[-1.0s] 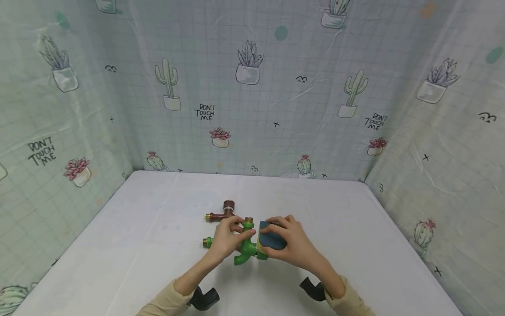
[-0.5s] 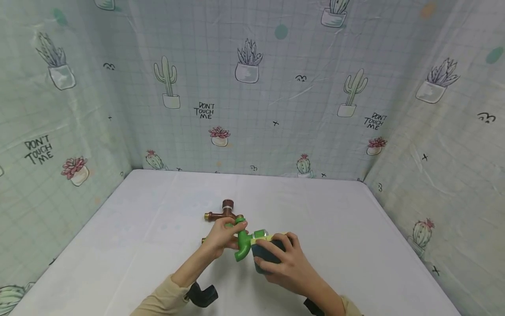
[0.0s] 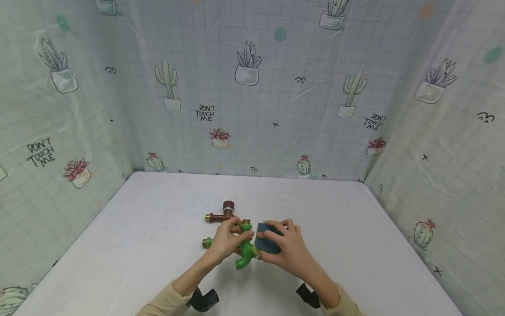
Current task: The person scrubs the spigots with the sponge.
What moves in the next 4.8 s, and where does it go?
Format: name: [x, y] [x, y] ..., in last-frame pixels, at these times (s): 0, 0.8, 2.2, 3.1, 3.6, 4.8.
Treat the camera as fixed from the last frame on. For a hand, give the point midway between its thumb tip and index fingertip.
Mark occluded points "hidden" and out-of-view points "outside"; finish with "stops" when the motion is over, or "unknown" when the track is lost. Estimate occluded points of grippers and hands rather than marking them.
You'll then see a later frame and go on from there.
green spigot: [247, 248] [244, 237] [246, 235] [248, 239] [248, 241] [252, 253]
left hand: [248, 233] [240, 224] [252, 238] [250, 235] [248, 234] [258, 242]

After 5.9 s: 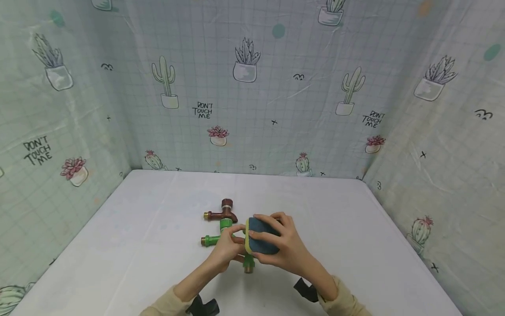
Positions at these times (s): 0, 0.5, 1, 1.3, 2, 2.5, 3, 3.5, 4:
green spigot: [249, 258] [250, 248] [245, 236] [242, 217] [261, 216] [262, 228] stops
blue and yellow sponge: [262, 236] [272, 223] [297, 215] [309, 219] [313, 223] [312, 225] [309, 225] stops
left hand: [252, 239] [256, 240] [244, 226] [240, 211] [258, 206] [262, 216] [264, 211] [264, 204] [258, 207]
right hand: [248, 245] [260, 228] [286, 218] [298, 221] [304, 226] [302, 227] [299, 228] stops

